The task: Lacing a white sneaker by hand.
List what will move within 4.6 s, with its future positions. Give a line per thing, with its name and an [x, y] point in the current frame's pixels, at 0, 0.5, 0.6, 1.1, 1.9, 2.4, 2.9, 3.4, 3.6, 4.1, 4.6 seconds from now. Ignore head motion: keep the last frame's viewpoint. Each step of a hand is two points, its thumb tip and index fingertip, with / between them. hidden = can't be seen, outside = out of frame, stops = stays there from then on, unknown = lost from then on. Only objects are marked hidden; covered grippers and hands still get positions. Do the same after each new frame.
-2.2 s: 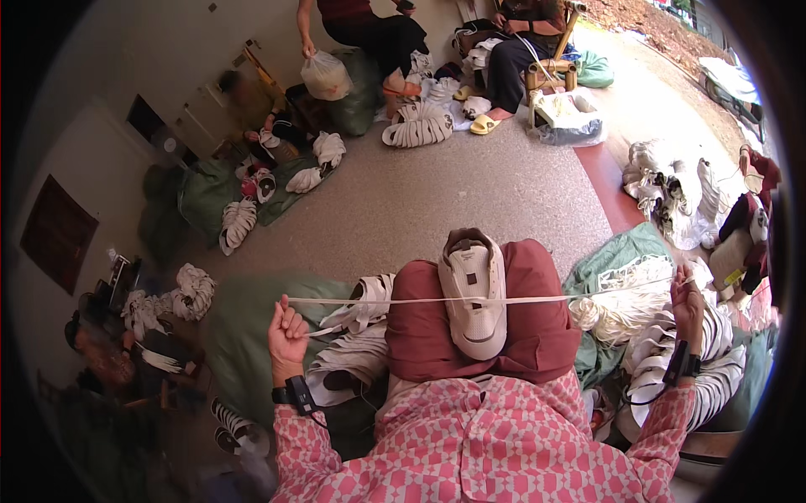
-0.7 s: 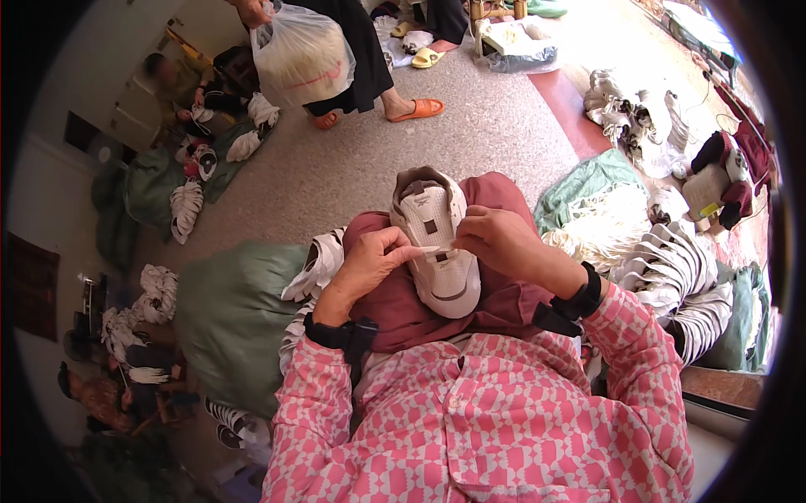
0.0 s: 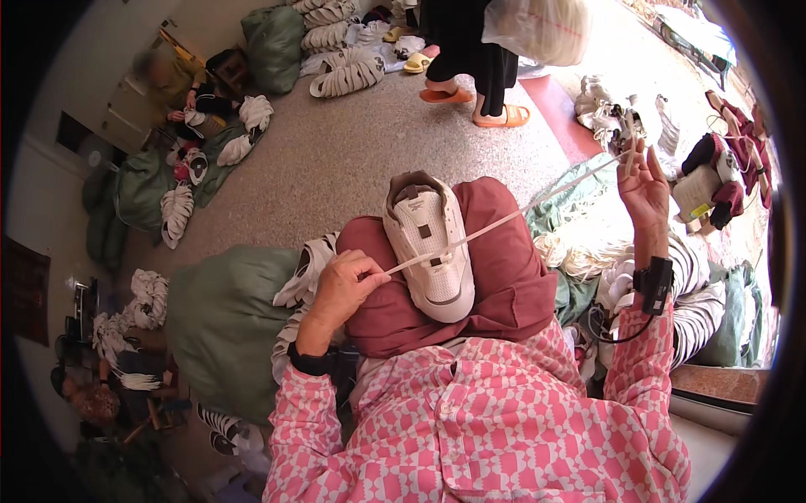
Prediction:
flat white shoelace: [443, 250] [452, 249] [457, 249] [468, 246] [468, 249] [457, 246] [450, 247] [422, 248] [408, 249] [424, 251] [444, 250]
left hand: [386, 279]/[376, 277] [416, 242]/[415, 233] [430, 243]/[430, 236] [450, 238]/[446, 233] [448, 241]/[444, 236] [446, 243]/[442, 235] [441, 249]/[439, 240] [370, 219]/[367, 217] [198, 199]/[196, 199] [363, 263]/[356, 250] [429, 247]/[422, 238]
right hand: [651, 151]/[639, 139] [619, 179]/[618, 168] [560, 189]/[555, 173] [492, 216]/[487, 196] [475, 247]/[474, 246] [465, 246]/[462, 246] [464, 253]/[466, 255] [461, 239]/[441, 222] [458, 233]/[436, 221] [485, 251]/[486, 248] [480, 243]/[468, 243]

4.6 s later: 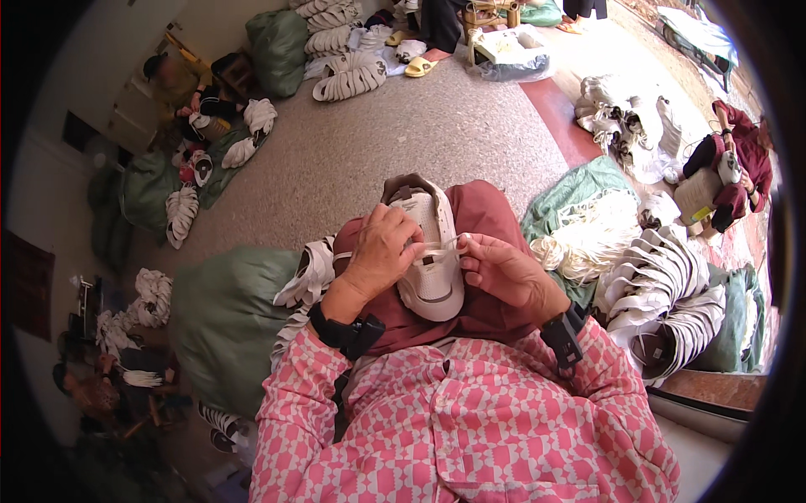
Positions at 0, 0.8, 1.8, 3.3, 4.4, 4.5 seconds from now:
flat white shoelace: [436, 251] [409, 249] [396, 235] [432, 248] [405, 264] [406, 264]
left hand: [422, 249]/[415, 240] [321, 198]/[334, 204] [421, 267]/[405, 238] [217, 287]/[226, 279] [292, 266]/[303, 253] [326, 260]/[334, 256]
right hand: [471, 244]/[460, 245] [462, 244]/[448, 250] [412, 229]/[421, 220] [620, 210]/[613, 202] [427, 257]/[431, 254] [427, 256]/[432, 256]

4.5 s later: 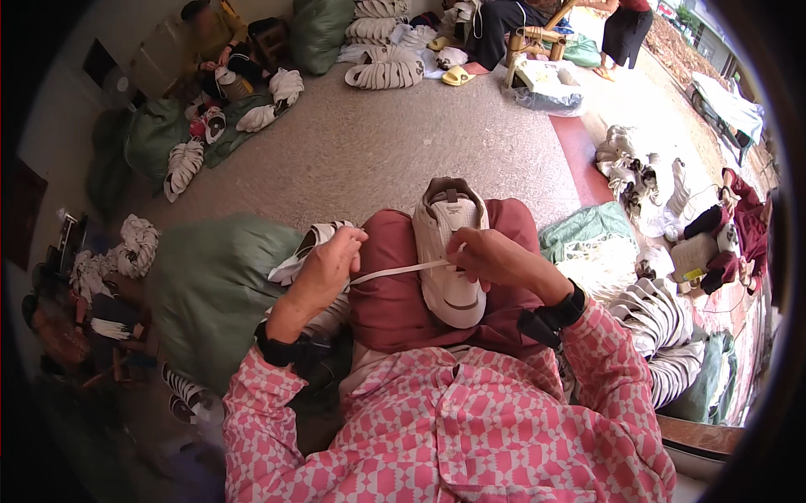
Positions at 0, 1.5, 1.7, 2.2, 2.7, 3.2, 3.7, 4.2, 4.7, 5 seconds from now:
flat white shoelace: [435, 264] [425, 268] [429, 267] [431, 269] [459, 254] [468, 253] [467, 250] [464, 251] [465, 253] [482, 249]
left hand: [353, 243]/[360, 241] [432, 266]/[443, 237] [432, 269]/[432, 242] [432, 269]/[432, 253] [452, 268]/[440, 257] [449, 260]/[441, 256] [449, 256]/[443, 249] [444, 242]/[441, 240] [434, 281]/[439, 265] [465, 287]/[471, 272]
right hand: [457, 260]/[459, 262] [446, 258]/[449, 256] [447, 257]/[440, 251] [444, 256]/[440, 254] [473, 204]/[466, 207] [503, 183]/[500, 183] [573, 168]/[568, 166] [598, 181]/[592, 177] [693, 189]/[690, 181] [703, 186]/[699, 174]

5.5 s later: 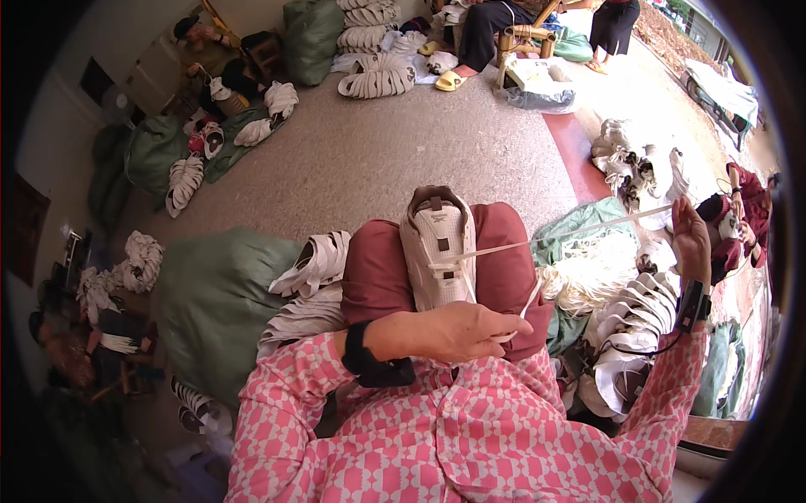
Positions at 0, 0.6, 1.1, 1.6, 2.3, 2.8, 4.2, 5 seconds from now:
flat white shoelace: [453, 260] [447, 258] [457, 265] [471, 277] [438, 259] [460, 259] [430, 257] [427, 257]
left hand: [498, 336]/[526, 312] [277, 274]/[272, 256] [459, 235]/[448, 235] [464, 255]/[444, 260] [258, 266]/[253, 271] [453, 247]/[454, 240] [246, 155]/[242, 157] [385, 262]/[395, 284]
right hand: [689, 203]/[681, 195] [689, 184]/[682, 175] unknown

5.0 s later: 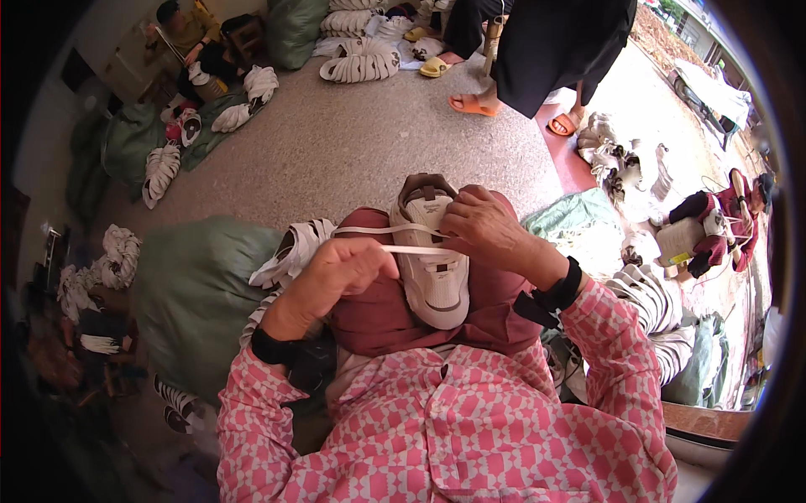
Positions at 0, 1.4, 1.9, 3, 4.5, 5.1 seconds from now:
flat white shoelace: [422, 248] [434, 252] [422, 259] [430, 262] [445, 248] [480, 247]
left hand: [379, 253]/[389, 275] [359, 231]/[366, 222] [413, 250]/[409, 252] [421, 258]/[415, 238] [421, 276]/[418, 259] [426, 261]/[424, 280]
right hand: [449, 237]/[451, 229] [474, 249]/[468, 243] [430, 256]/[437, 256] [432, 253]/[425, 246] [640, 173]/[636, 172] [720, 195]/[693, 184]

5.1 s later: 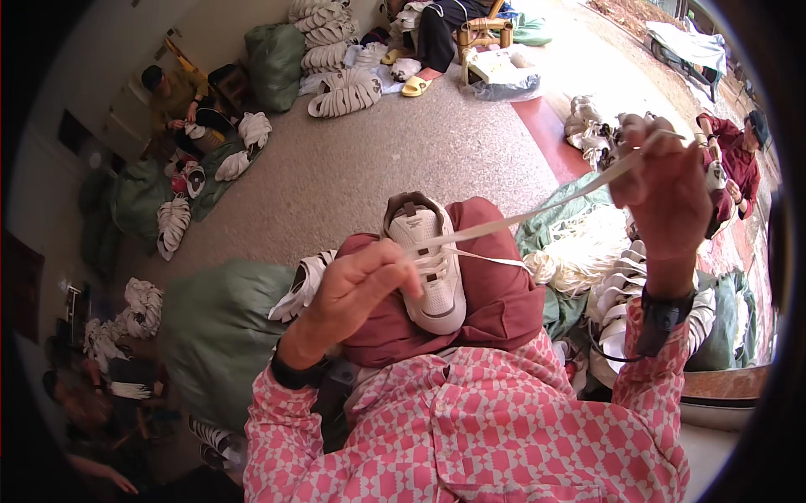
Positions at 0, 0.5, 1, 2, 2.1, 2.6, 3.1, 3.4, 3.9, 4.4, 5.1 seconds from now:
flat white shoelace: [437, 251] [431, 259] [430, 258] [430, 261] [430, 261] [429, 261] [430, 261] [421, 259] [407, 262] [420, 261] [428, 262]
left hand: [401, 272]/[406, 289] [146, 319]/[150, 321] [183, 295]/[197, 282] [416, 250]/[425, 249] [416, 250]/[425, 248] [420, 255]/[422, 249] [423, 255]/[425, 246] [383, 243]/[378, 236] [215, 305]/[216, 306] [383, 257]/[387, 254] [415, 257]/[415, 252]
right hand: [681, 146]/[647, 143] [489, 241]/[474, 239] [664, 201]/[655, 188] [450, 253]/[451, 251] [451, 253]/[451, 251] [439, 248]/[438, 247] [442, 242]/[436, 235] [440, 245]/[435, 231] [434, 213]/[428, 205] [422, 225]/[421, 210] [422, 227]/[419, 224]

